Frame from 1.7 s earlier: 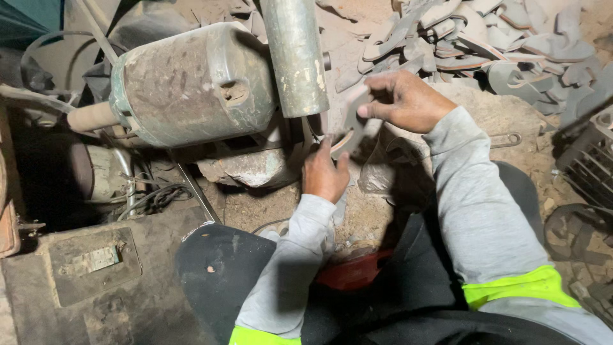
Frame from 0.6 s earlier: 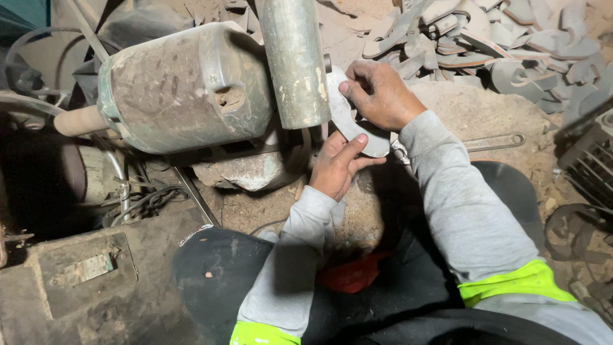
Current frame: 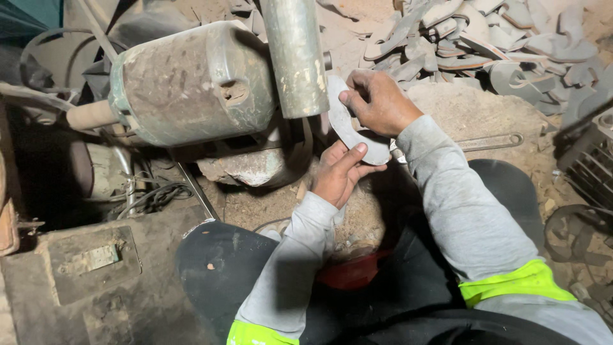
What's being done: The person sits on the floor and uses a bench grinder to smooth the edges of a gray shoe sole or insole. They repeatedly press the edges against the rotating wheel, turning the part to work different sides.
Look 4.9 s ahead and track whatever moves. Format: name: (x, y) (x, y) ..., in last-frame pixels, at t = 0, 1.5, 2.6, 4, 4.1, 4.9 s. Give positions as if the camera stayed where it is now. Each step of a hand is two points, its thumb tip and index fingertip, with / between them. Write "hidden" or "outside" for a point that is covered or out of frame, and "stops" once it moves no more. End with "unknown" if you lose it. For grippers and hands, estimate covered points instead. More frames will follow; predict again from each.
gray curved sole piece with orange-striped edge: (345, 127) (345, 112) (356, 156) (354, 112) (345, 109) (339, 88)
left hand: (360, 145)/(371, 137) (357, 126)/(368, 117) (355, 171)/(358, 171) (369, 147)/(379, 140) (367, 142)/(378, 140) (356, 118)/(366, 120)
right hand: (342, 97)/(352, 98) (335, 74)/(344, 74) (376, 134)/(370, 120) (357, 115)/(362, 116) (348, 116)/(356, 116) (340, 89)/(347, 94)

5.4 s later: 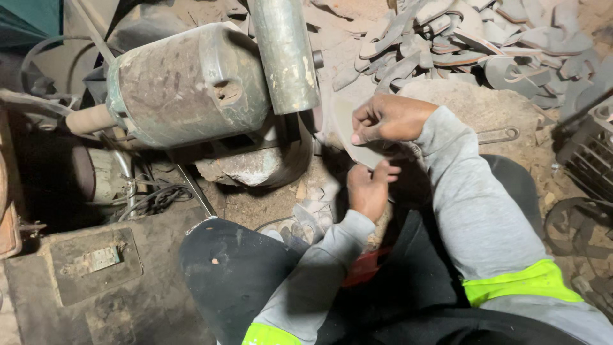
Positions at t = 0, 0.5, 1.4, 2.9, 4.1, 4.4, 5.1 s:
gray curved sole piece with orange-striped edge: (349, 132) (340, 124) (320, 96) (335, 141) (322, 133) (336, 150) (319, 121)
left hand: (385, 160)/(388, 158) (331, 167)/(323, 141) (329, 133)/(324, 118) (337, 176)/(318, 151) (336, 173)/(326, 147) (327, 176)/(314, 147) (329, 144)/(324, 135)
right hand: (356, 141)/(366, 141) (349, 126)/(344, 108) (325, 114)/(322, 84) (341, 159)/(334, 127) (327, 154)/(326, 130) (347, 162)/(338, 141) (321, 117)/(321, 93)

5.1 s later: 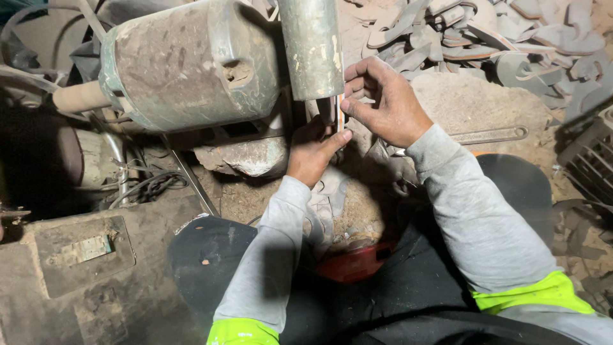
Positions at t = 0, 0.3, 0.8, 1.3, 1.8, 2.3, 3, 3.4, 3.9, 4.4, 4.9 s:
gray curved sole piece with orange-striped edge: (339, 110) (336, 112) (339, 123) (374, 147) (368, 122) (347, 99) (343, 112) (333, 118) (335, 125) (345, 120) (336, 128)
left hand: (347, 135)/(341, 125) (345, 129)/(342, 114) (347, 154)/(338, 127) (352, 178)/(343, 146) (374, 164)/(350, 133) (351, 143)/(349, 119) (347, 152)/(344, 142) (338, 144)/(336, 120) (341, 162)/(339, 136) (350, 164)/(334, 134) (346, 172)/(345, 150)
right hand: (344, 105)/(345, 78) (341, 101)/(343, 74) (343, 125)/(346, 103) (386, 141)/(376, 119) (383, 110)/(382, 101) (353, 106)/(356, 85) (347, 122)/(348, 99) (337, 106)/(342, 89) (339, 125)/(343, 113) (351, 130)/(352, 113) (338, 137)/(341, 127)

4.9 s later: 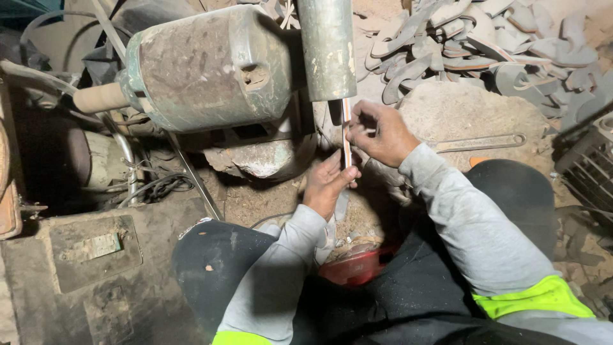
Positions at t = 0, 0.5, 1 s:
left hand: (355, 171)/(353, 151) (354, 158)/(349, 133) (358, 179)/(345, 151)
right hand: (349, 137)/(352, 128) (353, 121)/(358, 113) (355, 144)/(354, 130)

